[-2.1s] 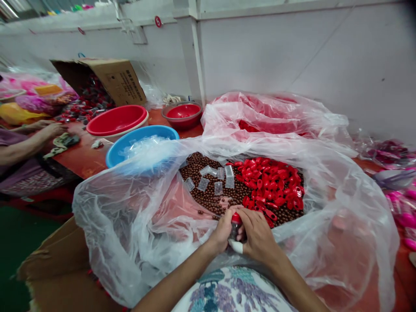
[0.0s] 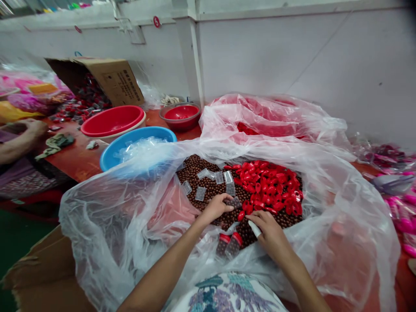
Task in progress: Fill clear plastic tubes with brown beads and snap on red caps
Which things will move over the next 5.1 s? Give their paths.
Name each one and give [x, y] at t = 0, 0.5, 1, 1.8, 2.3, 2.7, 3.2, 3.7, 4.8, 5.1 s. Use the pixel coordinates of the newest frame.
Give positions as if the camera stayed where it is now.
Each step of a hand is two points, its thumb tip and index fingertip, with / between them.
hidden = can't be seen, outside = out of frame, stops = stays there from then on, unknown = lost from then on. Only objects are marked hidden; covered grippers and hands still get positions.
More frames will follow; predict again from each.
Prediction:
clear plastic tube: [232, 203] [230, 204] [232, 212] [231, 220] [224, 210] [226, 213] [227, 214] [228, 220] [232, 225] [232, 229]
red plastic cap: hidden hidden hidden hidden [244, 204] [243, 205] [240, 202] [235, 210] [236, 214] [234, 216]
left hand: [233, 209]/[234, 201] [231, 210]/[232, 201] [235, 223]/[237, 209] [233, 222]/[238, 216] [224, 213]/[227, 208] [228, 216]/[229, 206] [230, 217]/[232, 207] [234, 220]/[237, 209] [238, 223]/[231, 199] [229, 210]/[235, 203]
right hand: [260, 228]/[245, 217] [256, 223]/[244, 209] [250, 213]/[242, 197] [245, 218]/[239, 213] [249, 208]/[247, 204] [242, 208]/[241, 205] [243, 209]/[241, 203] [247, 222]/[236, 209] [233, 237]/[237, 207] [234, 235]/[234, 210]

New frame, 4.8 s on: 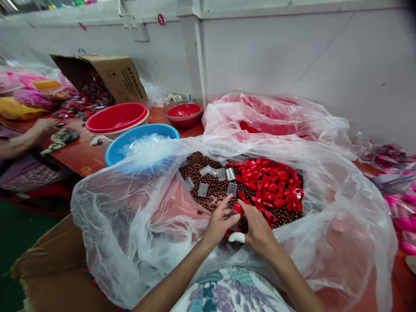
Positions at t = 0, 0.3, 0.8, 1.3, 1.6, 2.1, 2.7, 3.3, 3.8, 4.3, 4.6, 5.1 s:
clear plastic tube: [234, 219] [234, 223] [233, 228] [233, 228] [236, 229] [243, 230] stops
clear plastic tube: [231, 189] [231, 189] [231, 189] [231, 189] [231, 189] [227, 187] [227, 195] [241, 200] [236, 204] [227, 207] [224, 205] [229, 208]
red plastic cap: [238, 209] [236, 211] [234, 218] [233, 219] [237, 218] [240, 222] stops
red plastic cap: hidden hidden hidden hidden hidden hidden hidden [253, 205] [245, 201] [239, 201] stops
left hand: [240, 216]/[233, 195] [231, 205]/[237, 199] [232, 209]/[236, 203] unknown
right hand: [235, 231]/[239, 202] [236, 229]/[236, 205] [238, 234]/[233, 214] [242, 235]/[233, 212] [238, 238]/[235, 212] [255, 218]/[246, 212] [260, 218]/[246, 205] [260, 208]/[253, 196] [251, 209]/[249, 197] [258, 213]/[247, 202] [247, 206]/[241, 202] [242, 208]/[237, 200]

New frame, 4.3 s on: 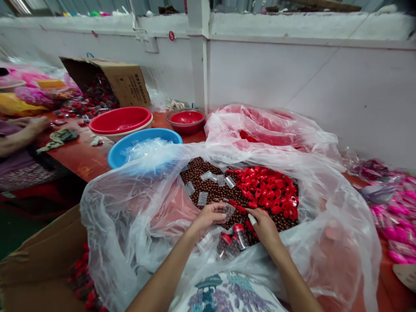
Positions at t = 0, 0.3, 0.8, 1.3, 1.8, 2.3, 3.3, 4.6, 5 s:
clear plastic tube: [228, 211] [225, 209] [230, 213] [230, 214] [221, 211] [224, 213] [231, 221] [229, 221] [233, 220]
red plastic cap: [238, 206] [236, 205] [236, 206] [233, 205] [223, 201] [226, 204] [229, 204] [230, 207] [233, 209]
left hand: [228, 215]/[228, 207] [227, 211]/[227, 207] [235, 216]/[237, 209] [236, 216]/[237, 210] [227, 209]/[227, 207] [229, 212]/[230, 205] [227, 203]/[235, 202] [227, 200]/[238, 203] [230, 202]/[239, 203]
right hand: [256, 218]/[246, 208] [246, 211]/[240, 207] [242, 212]/[237, 205] [245, 219]/[235, 206] [245, 210]/[237, 208] [242, 206]/[238, 203] [234, 228]/[234, 207] [243, 224]/[228, 209] [232, 231]/[236, 203]

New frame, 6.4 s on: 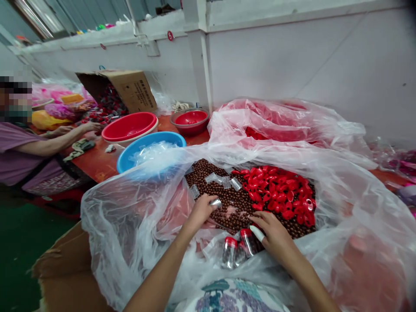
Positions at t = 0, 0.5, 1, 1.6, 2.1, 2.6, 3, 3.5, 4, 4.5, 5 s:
clear plastic tube: [215, 203] [235, 195] [240, 195] [237, 212] [233, 211] [232, 213] [234, 221] [236, 223] [236, 223] [238, 221] [240, 231]
red plastic cap: hidden hidden hidden hidden [245, 193] [243, 204] [245, 213] [243, 213] [243, 214] [245, 211] [242, 219]
left hand: [216, 206]/[219, 196] [240, 200]/[238, 191] [245, 200]/[243, 192] [241, 219]/[243, 208] [235, 217]/[236, 208] [237, 215]/[236, 208] [241, 221]/[242, 203] [241, 222]/[242, 204] [242, 222]/[244, 206] [241, 220]/[241, 205] [233, 208]/[246, 207]
right hand: [257, 227]/[248, 217] [260, 229]/[250, 221] [267, 229]/[251, 216] [249, 212]/[241, 205] [252, 198]/[247, 194] [248, 209]/[243, 202] [253, 218]/[244, 208] [253, 220]/[240, 211] [252, 223]/[241, 212] [249, 225]/[249, 205] [239, 241]/[242, 214]

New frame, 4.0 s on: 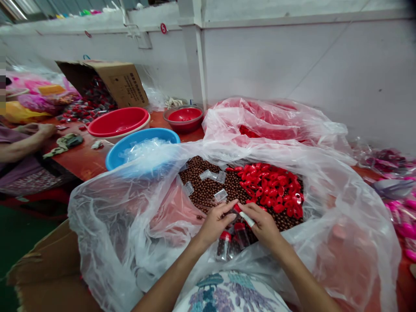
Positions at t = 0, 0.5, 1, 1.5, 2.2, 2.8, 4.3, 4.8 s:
clear plastic tube: [241, 236] [241, 236] hidden hidden [242, 237] [247, 254] hidden hidden
clear plastic tube: [224, 246] [224, 246] [224, 246] [224, 246] [224, 246] [233, 252] hidden hidden
clear plastic tube: [231, 217] [232, 215] [234, 225] [235, 233] [208, 240] [224, 257] hidden hidden
red plastic cap: [239, 226] hidden hidden hidden [240, 228] [246, 247] hidden hidden
red plastic cap: [225, 236] [225, 236] [225, 236] [225, 236] [225, 236] [234, 246] hidden hidden
red plastic cap: [237, 209] [239, 206] [236, 214] [237, 222] [208, 232] hidden hidden hidden
left hand: [236, 216]/[238, 201] [235, 215]/[236, 201] [228, 203]/[240, 202] [237, 212]/[241, 202] [220, 229]/[215, 234] [237, 271]/[235, 238] unknown
right hand: [245, 217]/[235, 207] [242, 219]/[243, 200] [233, 235]/[236, 209] [237, 236]/[235, 215] [250, 232]/[248, 221] [251, 263]/[247, 250] outside [203, 261]/[179, 252]

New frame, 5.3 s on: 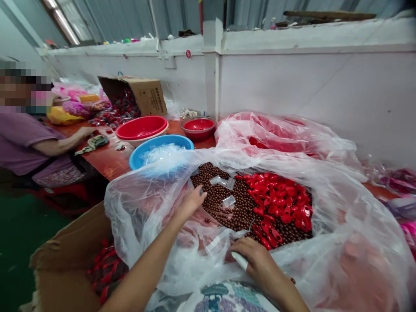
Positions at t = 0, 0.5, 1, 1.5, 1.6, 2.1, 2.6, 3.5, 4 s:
clear plastic tube: [202, 196] [205, 200] [212, 205] [231, 204] [234, 205] [234, 208] [236, 216] stops
clear plastic tube: [229, 201] [228, 202] [268, 210] [236, 242] stops
right hand: [237, 254]/[228, 253] [239, 213]/[228, 207] [269, 215]/[261, 205] [240, 249]/[233, 240] [242, 244]/[235, 238] [255, 212]/[244, 198] [247, 212]/[242, 208] [256, 210]/[248, 204] [253, 218]/[245, 206]

